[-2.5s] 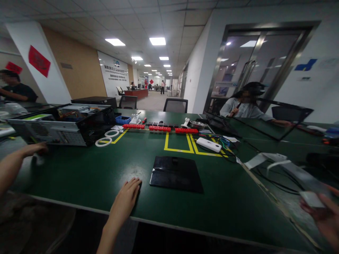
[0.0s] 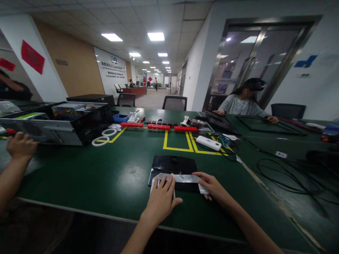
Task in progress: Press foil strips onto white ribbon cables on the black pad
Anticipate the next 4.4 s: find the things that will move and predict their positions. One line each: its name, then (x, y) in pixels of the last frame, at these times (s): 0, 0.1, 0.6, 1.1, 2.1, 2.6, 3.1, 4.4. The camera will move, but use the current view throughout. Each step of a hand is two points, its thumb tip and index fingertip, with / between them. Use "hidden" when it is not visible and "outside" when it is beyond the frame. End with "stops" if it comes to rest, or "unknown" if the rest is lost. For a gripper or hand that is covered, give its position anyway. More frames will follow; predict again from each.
white ribbon cable with silver foil: (175, 178) (175, 178) (173, 177) (172, 177) hidden hidden (295, 163) (173, 177)
left hand: (182, 199)/(178, 178) (182, 199)/(178, 178) (157, 183)/(158, 172) (141, 188)/(144, 182) stops

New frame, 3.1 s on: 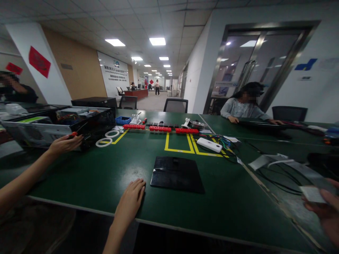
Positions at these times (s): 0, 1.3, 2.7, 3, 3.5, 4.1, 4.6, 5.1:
white ribbon cable with silver foil: (291, 163) (174, 177) (179, 178) (175, 178) (174, 177) (188, 153) (228, 138) (232, 149)
left hand: (144, 188)/(147, 182) (143, 186)/(147, 180) (181, 194)/(178, 177) (155, 183)/(157, 173) (139, 190)/(142, 183) stops
right hand: (308, 182)/(319, 177) (198, 180)/(193, 174) (199, 181)/(193, 175) (199, 181)/(193, 175) (198, 180)/(193, 175) (215, 164)/(212, 157) (243, 158)/(250, 154) (246, 167)/(254, 164)

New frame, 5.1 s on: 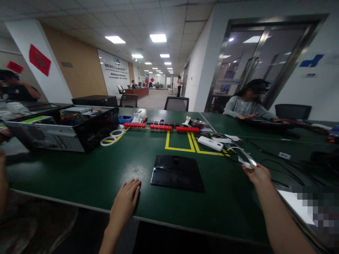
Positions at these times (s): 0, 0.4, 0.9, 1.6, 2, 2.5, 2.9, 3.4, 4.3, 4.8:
white ribbon cable with silver foil: (234, 147) (231, 133) (185, 138) (176, 174) (175, 175) (178, 176) (178, 177) (178, 177) (173, 171) (225, 124)
left hand: (139, 188)/(142, 182) (139, 188)/(142, 181) (139, 188)/(142, 182) (133, 184)/(136, 177) (165, 182)/(165, 171) (185, 194)/(179, 174) (187, 198)/(179, 177) (179, 192)/(177, 173) (144, 187)/(147, 181) (144, 187)/(147, 181)
right hand: (248, 166)/(256, 163) (241, 153)/(248, 147) (210, 157)/(210, 149) (200, 180)/(197, 173) (200, 179)/(196, 173) (199, 179)/(195, 173) (199, 179)/(195, 174) (199, 179)/(195, 174) (199, 169)/(195, 166) (239, 138)/(242, 138)

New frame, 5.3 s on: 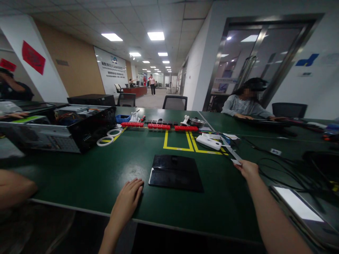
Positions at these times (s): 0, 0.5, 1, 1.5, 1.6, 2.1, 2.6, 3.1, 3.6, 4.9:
white ribbon cable with silver foil: (225, 145) (222, 132) (198, 115) (174, 174) (174, 176) (173, 176) (176, 178) (176, 179) (174, 179) (224, 146)
left hand: (142, 188)/(145, 182) (141, 188)/(145, 182) (141, 188)/(145, 182) (140, 188)/(145, 182) (141, 188)/(145, 182) (160, 185)/(163, 177) (181, 200)/(178, 179) (180, 199)/(178, 179) (172, 189)/(174, 178) (143, 192)/(147, 187)
right hand: (236, 159)/(239, 156) (233, 147)/(236, 143) (218, 138)/(219, 132) (198, 178)/(195, 173) (198, 179)/(194, 175) (196, 179)/(193, 174) (196, 180)/(193, 175) (198, 180)/(194, 177) (197, 179)/(194, 177) (235, 157)/(239, 158)

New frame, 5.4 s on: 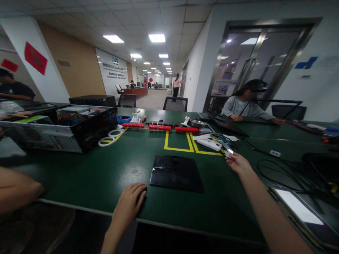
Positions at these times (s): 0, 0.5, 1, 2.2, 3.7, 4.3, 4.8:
white ribbon cable with silver foil: (218, 143) (199, 121) (175, 146) (175, 178) (177, 178) (175, 177) (184, 133)
left hand: (145, 192)/(148, 187) (145, 192)/(148, 187) (145, 192)/(148, 187) (168, 189)/(171, 177) (182, 197)/(179, 179) (140, 188)/(142, 181) (137, 190)/(139, 184)
right hand: (227, 152)/(232, 152) (213, 134)/(218, 131) (203, 161)/(200, 155) (198, 179)/(195, 176) (198, 180)/(196, 178) (198, 177)/(195, 175) (211, 138)/(210, 135)

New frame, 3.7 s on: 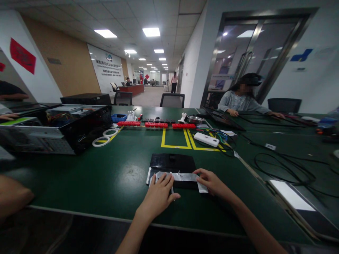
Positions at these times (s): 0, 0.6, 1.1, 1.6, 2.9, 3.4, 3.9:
white ribbon cable with silver foil: (174, 176) (171, 175) (180, 130) (215, 137) (186, 120) (171, 170) (171, 173)
left hand: (179, 196)/(176, 177) (135, 188)/(138, 181) (132, 191)/(135, 184) (133, 190)/(135, 185) (137, 191)/(140, 184) (135, 185)/(138, 180) (140, 193)/(146, 187)
right hand: (195, 177)/(193, 175) (195, 175)/(193, 173) (208, 134)/(207, 131) (228, 145)/(231, 145) (208, 134)/(210, 130) (195, 172)/(192, 168) (194, 176)/(191, 173)

